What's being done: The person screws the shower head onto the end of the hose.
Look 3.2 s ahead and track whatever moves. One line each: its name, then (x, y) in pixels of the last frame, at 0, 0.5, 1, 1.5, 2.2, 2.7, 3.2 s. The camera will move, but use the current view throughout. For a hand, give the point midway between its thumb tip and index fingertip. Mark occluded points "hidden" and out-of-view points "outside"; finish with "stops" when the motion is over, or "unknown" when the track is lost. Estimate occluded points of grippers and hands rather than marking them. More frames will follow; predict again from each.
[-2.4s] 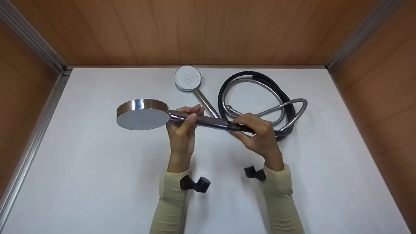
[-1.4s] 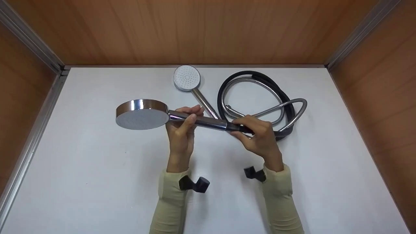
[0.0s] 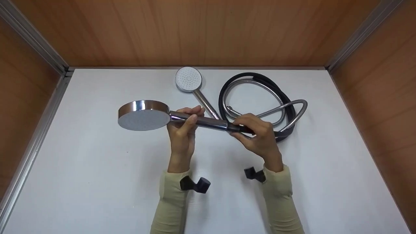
large chrome shower head: (164, 116) (164, 115) (164, 115) (164, 115) (171, 110) (175, 110) (177, 113)
right hand: (229, 129) (229, 128) (229, 128) (226, 129) (217, 131) (212, 133) (210, 134)

